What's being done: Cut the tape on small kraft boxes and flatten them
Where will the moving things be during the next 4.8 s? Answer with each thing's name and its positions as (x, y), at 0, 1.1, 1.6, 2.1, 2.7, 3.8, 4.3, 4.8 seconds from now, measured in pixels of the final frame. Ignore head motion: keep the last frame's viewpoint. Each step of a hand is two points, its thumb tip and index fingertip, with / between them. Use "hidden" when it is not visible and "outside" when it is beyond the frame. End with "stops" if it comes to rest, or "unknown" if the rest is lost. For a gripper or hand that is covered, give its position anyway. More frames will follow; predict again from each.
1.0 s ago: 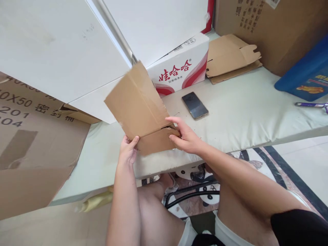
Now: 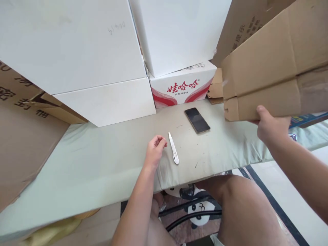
small kraft box: (277, 68) (230, 85) stops
small kraft box: (57, 109) (57, 109) (50, 108) (115, 168) (142, 163) (144, 167) (152, 140) (142, 139)
left hand: (167, 139)/(165, 142) (114, 153)/(111, 155) (88, 158)/(86, 162) (44, 169)/(50, 162) (114, 146)/(113, 132) (135, 143)/(128, 134) (129, 139)/(143, 135) (121, 140)/(135, 134)
right hand: (254, 105)/(254, 97) (111, 140)/(110, 138) (47, 128)/(49, 128) (136, 197)/(133, 203) (166, 182)/(159, 184) (166, 186)/(162, 161) (173, 172)/(168, 143) (175, 152)/(174, 149)

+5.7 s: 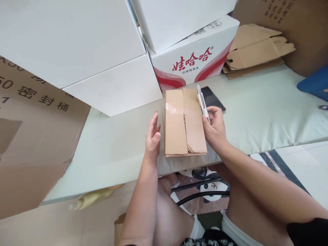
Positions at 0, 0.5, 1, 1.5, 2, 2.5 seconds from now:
small kraft box: (184, 123) (180, 125) (182, 125) (175, 125) stops
white utility knife: (203, 104) (216, 102) (206, 118) (196, 133) (192, 133) (194, 140)
left hand: (158, 132)/(158, 114) (173, 132)/(179, 123) (180, 133)/(181, 120) (179, 134)/(178, 123) stops
right hand: (201, 115)/(204, 111) (204, 125)/(211, 106) unknown

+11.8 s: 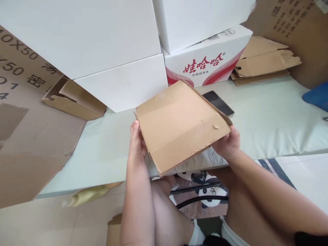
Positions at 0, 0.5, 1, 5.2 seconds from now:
small kraft box: (180, 126) (180, 126) (179, 130) (183, 133)
right hand: (229, 123)/(208, 110) (228, 123)/(207, 114) (214, 124)/(203, 117) unknown

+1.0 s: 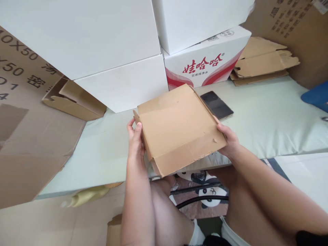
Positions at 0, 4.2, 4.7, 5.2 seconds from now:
small kraft box: (179, 130) (183, 133) (190, 129) (188, 123)
left hand: (139, 121)/(135, 120) (144, 121)/(139, 120) (159, 128)/(138, 119) (157, 124)/(133, 119)

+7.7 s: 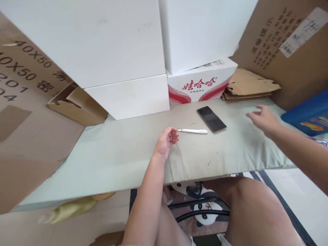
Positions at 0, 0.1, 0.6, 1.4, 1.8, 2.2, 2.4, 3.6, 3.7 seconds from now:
small kraft box: (78, 107) (78, 107) (78, 107) (80, 114) (132, 141) (160, 155) (164, 143) (163, 147) (163, 147)
left hand: (173, 129)/(176, 131) (171, 134)/(172, 133) (129, 146)/(131, 146) (89, 160)/(85, 162) (59, 171)/(61, 170) (133, 135)/(131, 128) (132, 131)/(130, 126) (151, 126)/(148, 122) (152, 126)/(148, 122)
right hand: (245, 111)/(255, 105) (232, 125)/(237, 117) (163, 140)/(156, 133) (86, 128)/(85, 128) (150, 152)/(154, 157) (185, 171)/(184, 178) (183, 154)/(175, 151) (196, 138)/(193, 131) (196, 138)/(193, 132)

